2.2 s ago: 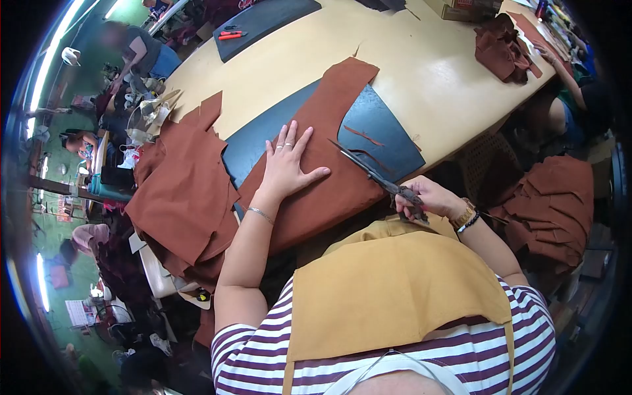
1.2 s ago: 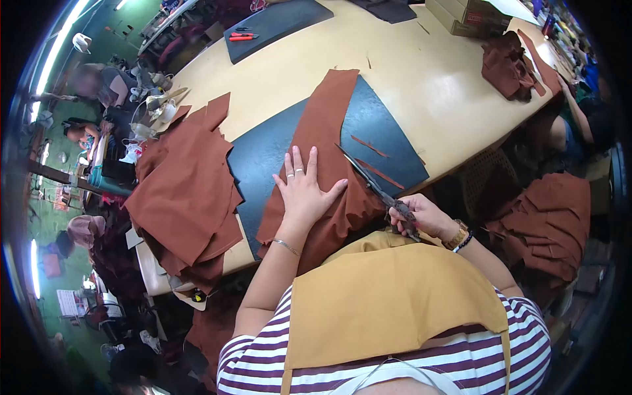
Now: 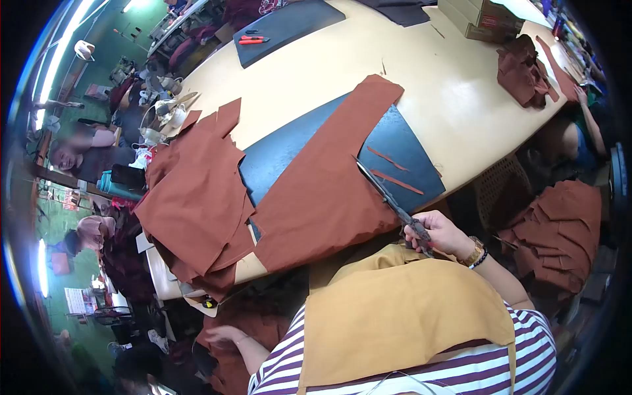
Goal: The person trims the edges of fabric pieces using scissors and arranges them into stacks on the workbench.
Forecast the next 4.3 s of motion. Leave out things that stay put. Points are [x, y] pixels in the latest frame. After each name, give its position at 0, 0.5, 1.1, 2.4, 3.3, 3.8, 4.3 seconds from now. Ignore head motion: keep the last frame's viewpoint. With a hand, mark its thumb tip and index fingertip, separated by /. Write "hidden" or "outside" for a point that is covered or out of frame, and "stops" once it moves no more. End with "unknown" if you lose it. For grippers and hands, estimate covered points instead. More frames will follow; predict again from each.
large metal scissors with cloth-wrapped handles: [400, 211] [398, 210] [399, 211] [410, 191] [409, 204] stops
rust-brown fabric piece: [321, 193] [330, 193] [336, 194] [299, 199] [292, 213] [289, 216] [287, 219]
left hand: [205, 330]/[203, 335] [339, 189]/[341, 136] [357, 193]/[331, 149] [312, 148]/[295, 133] [340, 185]/[350, 166] unknown
right hand: [407, 230]/[408, 237] [407, 229]/[408, 236] [407, 231]/[405, 237] [423, 207]/[417, 223] [418, 215]/[418, 230] [421, 225]/[423, 234] [423, 221]/[425, 234]

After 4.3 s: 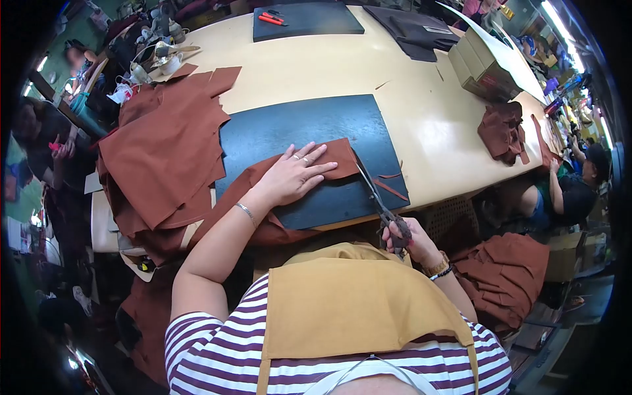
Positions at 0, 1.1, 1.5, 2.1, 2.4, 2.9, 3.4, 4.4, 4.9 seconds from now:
large metal scissors with cloth-wrapped handles: [381, 207] [380, 203] [415, 176] [434, 151] stops
rust-brown fabric piece: [255, 193] [250, 203] [245, 210] [168, 151] [159, 159] stops
rust-brown fabric piece: hidden hidden hidden hidden hidden hidden hidden [513, 271] [497, 264]
left hand: [320, 179]/[333, 166] [328, 195]/[343, 185] [279, 153]/[282, 149] [198, 126]/[179, 104] [319, 145]/[307, 123] [312, 140]/[302, 123] [313, 140]/[303, 123] [393, 236]/[407, 201] [389, 231]/[404, 202]
right hand: [389, 224]/[387, 237] [386, 221]/[384, 230] [416, 195]/[412, 198] [523, 234]/[525, 187] [389, 272]/[371, 236] [350, 282]/[338, 252] [363, 291]/[360, 265] [495, 252]/[502, 253] [510, 263]/[519, 258]

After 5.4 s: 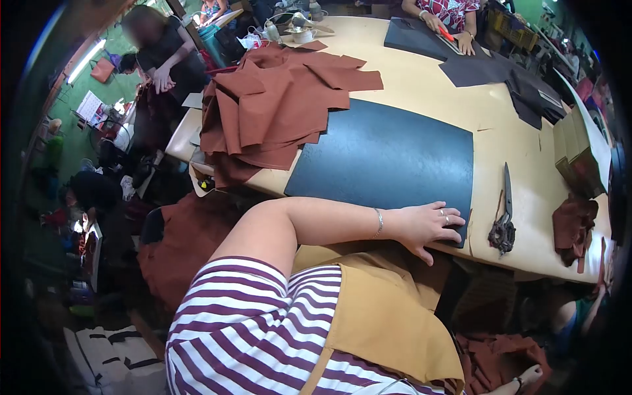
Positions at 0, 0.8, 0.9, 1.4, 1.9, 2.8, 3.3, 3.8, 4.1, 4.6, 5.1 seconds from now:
rust-brown fabric piece: [506, 360] [364, 135] [353, 122] [358, 156] [365, 174] [378, 171] [385, 152] [388, 161] [388, 161] [388, 161] [412, 167]
left hand: [430, 262]/[457, 241] [319, 91]/[371, 90] [307, 93]/[345, 85] [329, 156]/[327, 144] [314, 180]/[324, 169] [337, 134]/[318, 112] [349, 86]/[343, 62] [184, 215]/[165, 218] [206, 230]/[186, 229] [172, 182]/[163, 180] [394, 188]/[396, 146]
right hand: [544, 325]/[550, 324] [428, 175]/[421, 182] [435, 176]/[429, 180] [464, 200]/[463, 186] [396, 207]/[412, 186] [418, 205]/[438, 182] [418, 202]/[442, 180] [422, 202]/[447, 179] [422, 200]/[446, 177] [415, 194]/[440, 173] [466, 204]/[487, 190]

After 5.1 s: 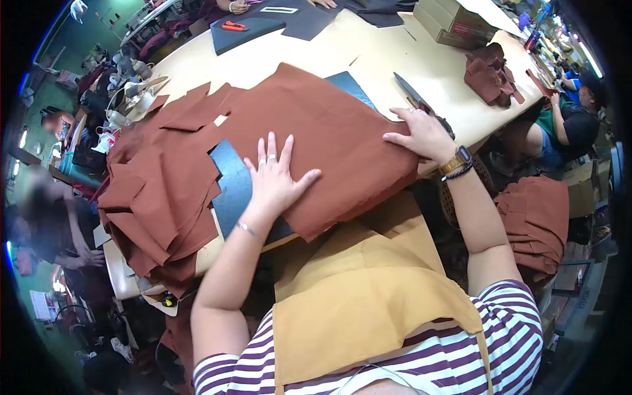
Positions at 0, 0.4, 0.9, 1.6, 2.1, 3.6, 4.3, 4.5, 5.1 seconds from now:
large metal scissors with cloth-wrapped handles: [423, 104] [423, 104] [423, 104] [422, 112] [425, 119] [380, 184] [381, 176] [389, 181] [419, 196]
rust-brown fabric piece: [316, 143] [279, 129] [288, 117] [269, 105] [261, 105] [273, 99] [273, 99] [273, 99] [267, 102]
left hand: [315, 175]/[288, 137] [239, 121]/[224, 91] [325, 160]/[304, 120] [339, 163]/[323, 124] [341, 153]/[334, 124] [377, 171]/[364, 134] [361, 149]/[369, 139] [368, 148]/[372, 140] [363, 160]/[366, 138]
right hand: [389, 136]/[397, 109] [416, 129]/[417, 112] [387, 149]/[387, 133] [434, 132]/[439, 123] [430, 132]/[431, 138] [379, 209]/[373, 212] [456, 376]/[453, 378] [485, 290]/[486, 286] [406, 220]/[403, 216]

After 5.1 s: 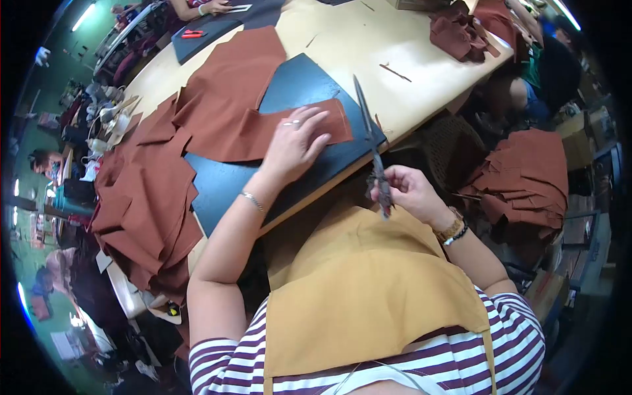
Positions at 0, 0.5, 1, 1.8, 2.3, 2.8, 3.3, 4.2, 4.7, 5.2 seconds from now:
large metal scissors with cloth-wrapped handles: [376, 158] [377, 170] [366, 172] [367, 167] [368, 163] [371, 163] [404, 146] [391, 168] [368, 174] [356, 168]
rust-brown fabric piece: [229, 99] [228, 99] [229, 103] [232, 102] [234, 101] [235, 100] [235, 100] [242, 90] [257, 87] [303, 75]
left hand: [325, 136]/[325, 112] [309, 122]/[312, 111] [326, 150]/[318, 120] unknown
right hand: [380, 189]/[377, 185] [401, 187]/[389, 203] [375, 192]/[372, 196] [373, 186]/[373, 194] [372, 180]/[369, 186] [373, 175]/[370, 182] [422, 155]/[406, 174] [414, 189]/[413, 196] [398, 188]/[395, 202] [382, 181]/[378, 195]

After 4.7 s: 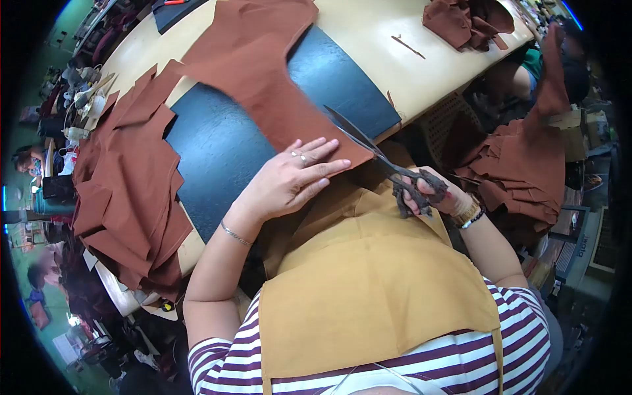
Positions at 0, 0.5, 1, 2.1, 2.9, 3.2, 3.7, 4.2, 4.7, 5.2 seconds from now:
large metal scissors with cloth-wrapped handles: [383, 161] [370, 153] [378, 159] [367, 163] [376, 178] [359, 160] [358, 162] [353, 160] stops
rust-brown fabric piece: [252, 54] [301, 41] [271, 54] [257, 60] [246, 68] hidden hidden hidden [260, 66] [263, 67]
left hand: [327, 182]/[346, 164] [295, 156]/[288, 125] [305, 133]/[282, 80] [300, 145]/[267, 85] [298, 137]/[254, 82] unknown
right hand: [419, 181]/[409, 193] [402, 172]/[392, 184] [412, 175]/[403, 190] [409, 177]/[400, 194] [429, 185]/[413, 203] [387, 183]/[387, 191] [377, 192]/[387, 194] [370, 188]/[379, 191] [366, 185]/[375, 189] [362, 177]/[367, 183]

